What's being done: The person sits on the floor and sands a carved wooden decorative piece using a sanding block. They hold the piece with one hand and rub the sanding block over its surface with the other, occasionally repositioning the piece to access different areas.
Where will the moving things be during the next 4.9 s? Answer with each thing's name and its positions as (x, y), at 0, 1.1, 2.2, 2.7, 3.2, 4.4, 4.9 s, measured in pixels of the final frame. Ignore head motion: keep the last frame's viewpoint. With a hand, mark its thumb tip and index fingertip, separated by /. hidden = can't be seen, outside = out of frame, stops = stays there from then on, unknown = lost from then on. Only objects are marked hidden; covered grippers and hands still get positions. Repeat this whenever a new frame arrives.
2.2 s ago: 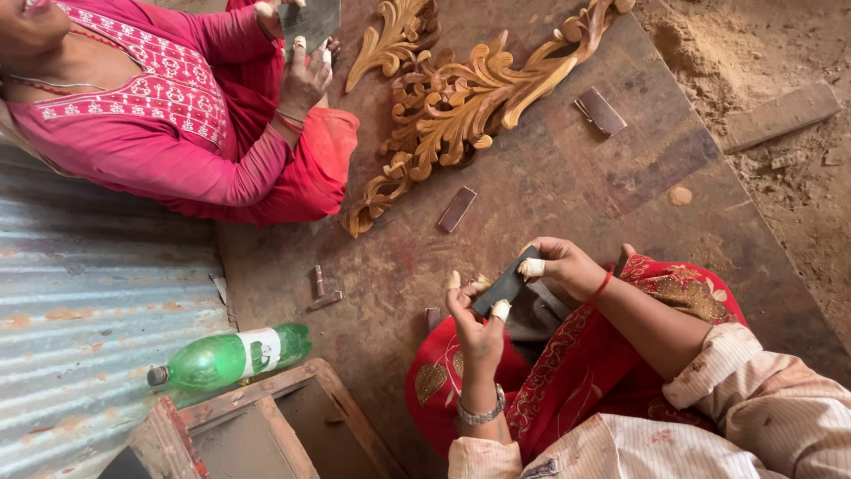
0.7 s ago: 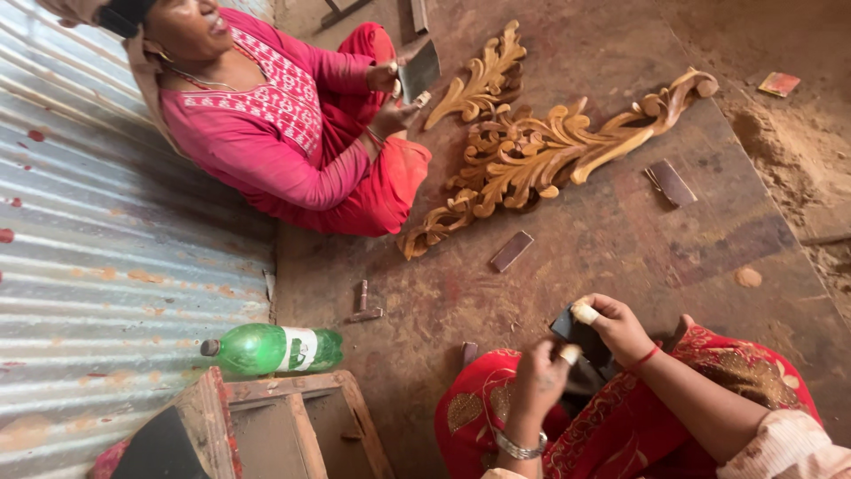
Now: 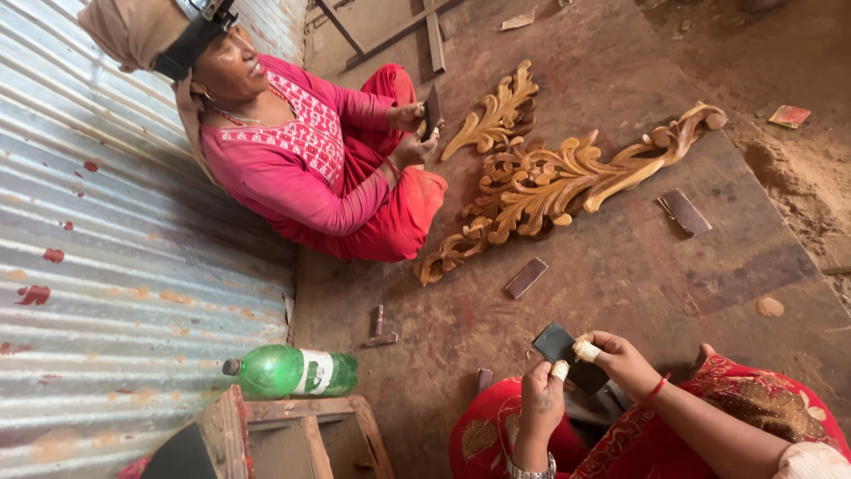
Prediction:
black folded sandpaper: (566, 354) (569, 353) (589, 362) (565, 470) outside (673, 332) (698, 314)
carved wooden leaf ornament: (552, 186) (552, 186) (552, 186) (552, 186) (552, 186) (561, 191) (577, 263)
left hand: (565, 361)/(567, 373) (584, 384)/(590, 392) (560, 345)/(577, 329) (493, 428)/(514, 426) (532, 432)/(542, 434) (550, 224)/(554, 231) (536, 313)/(524, 305)
right hand: (582, 348)/(575, 349) (588, 349)/(584, 352) (608, 368)/(605, 372) outside outside/(612, 478) (668, 325)/(655, 316) (687, 314)/(681, 300)

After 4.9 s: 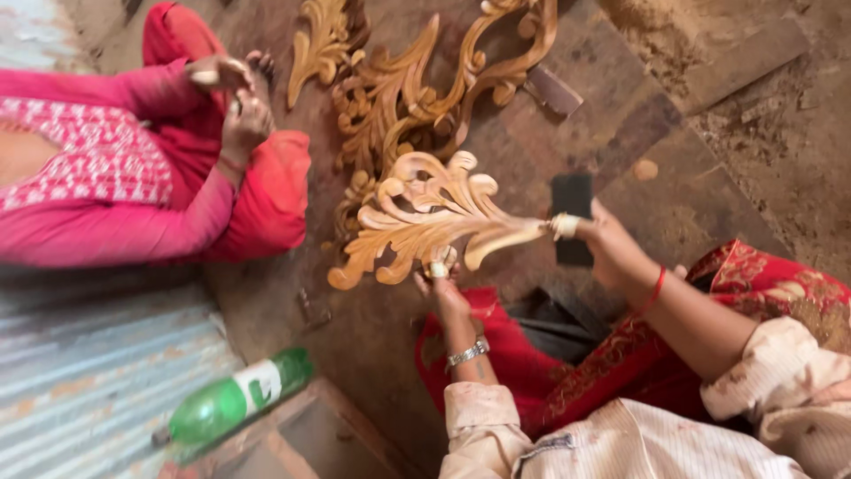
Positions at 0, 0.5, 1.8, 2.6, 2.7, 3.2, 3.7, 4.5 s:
black folded sandpaper: (573, 218) (529, 242) (571, 259) (501, 313) (506, 308) (597, 264) (586, 236) (546, 227)
carved wooden leaf ornament: (428, 224) (458, 328) (450, 435) (442, 434) (450, 425) (501, 387) (536, 329) (562, 289)
left hand: (434, 260)/(422, 253) (458, 345)/(449, 327) (461, 460)/(457, 440) outside/(544, 445) (507, 442)/(478, 414) (453, 363)/(442, 344) (475, 331)/(464, 301) (499, 305)/(495, 288)
right hand: (561, 224)/(554, 206) (519, 257)/(513, 235) (551, 274)/(545, 246) (505, 321)/(484, 297) (507, 320)/(488, 296) (591, 287)/(605, 221) (581, 259)/(582, 209) (544, 252)/(535, 222)

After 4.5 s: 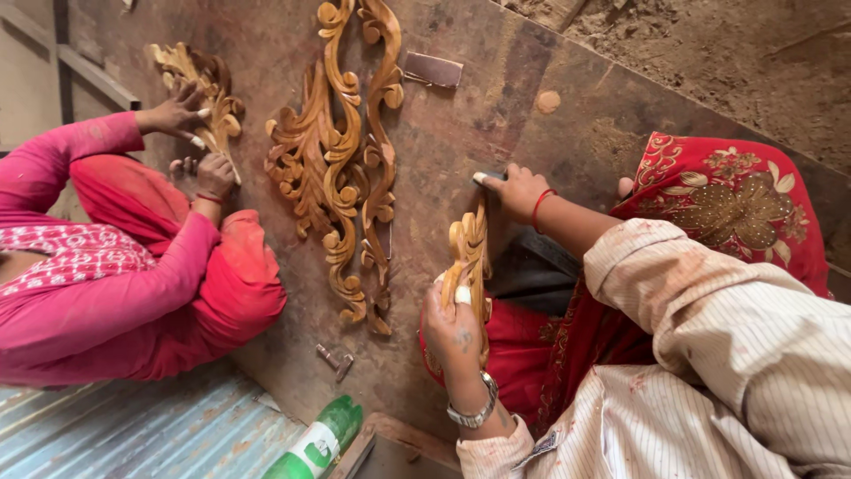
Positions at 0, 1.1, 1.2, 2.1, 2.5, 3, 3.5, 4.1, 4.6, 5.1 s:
black folded sandpaper: (491, 177) (481, 220) (471, 214) (482, 227) (483, 192) (462, 212) (452, 210) (454, 215) (451, 225) (444, 207)
right hand: (501, 201)/(479, 179) (491, 240)/(463, 220) (492, 235)/(465, 219) (494, 242)/(473, 223) (488, 207)/(479, 181) (479, 219)/(450, 199) (479, 241)/(447, 217) (470, 233)/(448, 216) (455, 213)/(453, 201) (446, 200)/(448, 192)

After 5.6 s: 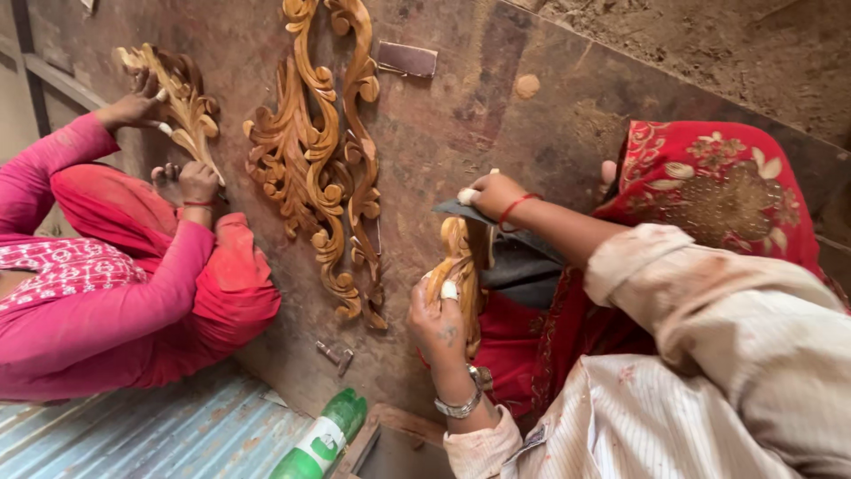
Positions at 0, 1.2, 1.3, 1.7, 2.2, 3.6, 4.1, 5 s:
black folded sandpaper: (461, 210) (458, 199) (459, 225) (446, 224) (454, 225) (440, 245) (448, 220) (433, 233)
carved wooden leaf ornament: (459, 266) (459, 280) (458, 281) (457, 267) (459, 270) (465, 293) (452, 284) (463, 280)
left hand: (443, 287)/(430, 276) (442, 288)/(435, 278) (442, 289)/(434, 277) (449, 294)/(433, 281) (453, 294)/(439, 285) (474, 296)/(458, 285) (459, 285)/(446, 278) (468, 285)/(457, 278)
right hand: (457, 194)/(465, 193) (463, 201)/(442, 179) (462, 216)/(439, 198) (459, 221)/(430, 203) (485, 247)/(434, 215) (482, 261)/(433, 249) (465, 236)/(441, 220) (442, 249)/(446, 218)

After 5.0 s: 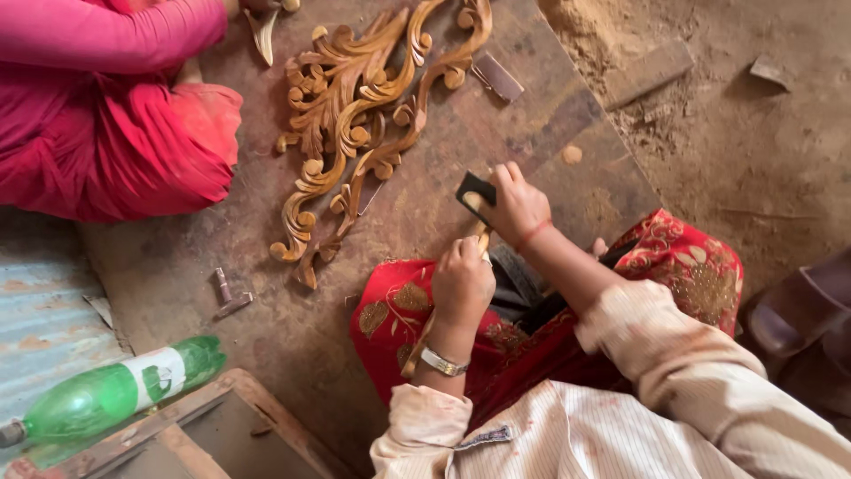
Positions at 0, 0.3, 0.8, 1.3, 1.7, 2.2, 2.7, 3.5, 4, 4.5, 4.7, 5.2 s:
black folded sandpaper: (476, 193) (486, 208) (491, 176) (533, 159) (524, 167) (474, 222) (469, 229) (490, 193) (525, 188) (488, 198) (470, 181) (479, 195)
carved wooden leaf ornament: (476, 243) (469, 247) (482, 242) (487, 219) (485, 224) (477, 230) (468, 231) (467, 244) stops
left hand: (477, 250)/(472, 238) (470, 253)/(464, 241) (479, 254)/(475, 238) (471, 236)/(463, 226) (475, 240)/(455, 237) (471, 247)/(456, 242) (456, 242)/(450, 252) (474, 251)/(460, 251) stops
right hand: (472, 210)/(496, 191) (479, 208)/(508, 193) (484, 188)/(508, 184) (541, 149)/(545, 137) (523, 193)/(516, 156) (478, 236)/(461, 202) (477, 254)/(460, 209) (512, 218)/(480, 179) (533, 232)/(506, 184) (483, 205)/(503, 178) (466, 201)/(487, 176) (471, 204)/(492, 180)

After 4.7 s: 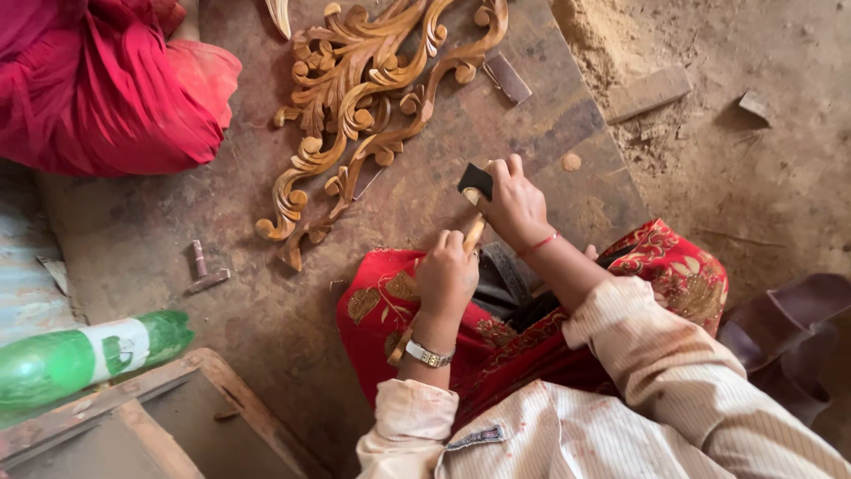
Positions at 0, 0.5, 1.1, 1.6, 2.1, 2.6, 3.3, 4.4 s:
black folded sandpaper: (476, 182) (484, 198) (536, 215) (489, 219) (454, 247) (474, 231) (489, 186) (504, 211)
carved wooden leaf ornament: (469, 239) (464, 241) (475, 226) (466, 237) (460, 244) (465, 249) (465, 241) (435, 245)
left hand: (473, 249)/(460, 246) (472, 249)/(456, 246) (464, 246)/(446, 242) (463, 258)/(444, 253) (455, 263)/(447, 248) (452, 265)/(447, 250) (465, 258)/(451, 248) (433, 230)/(428, 231)
right hand: (470, 202)/(493, 179) (475, 205)/(499, 184) (537, 219)/(541, 199) (485, 239)/(472, 199) (477, 265)/(452, 234) (467, 259)/(454, 228) (504, 221)/(480, 181) (513, 245)/(496, 188)

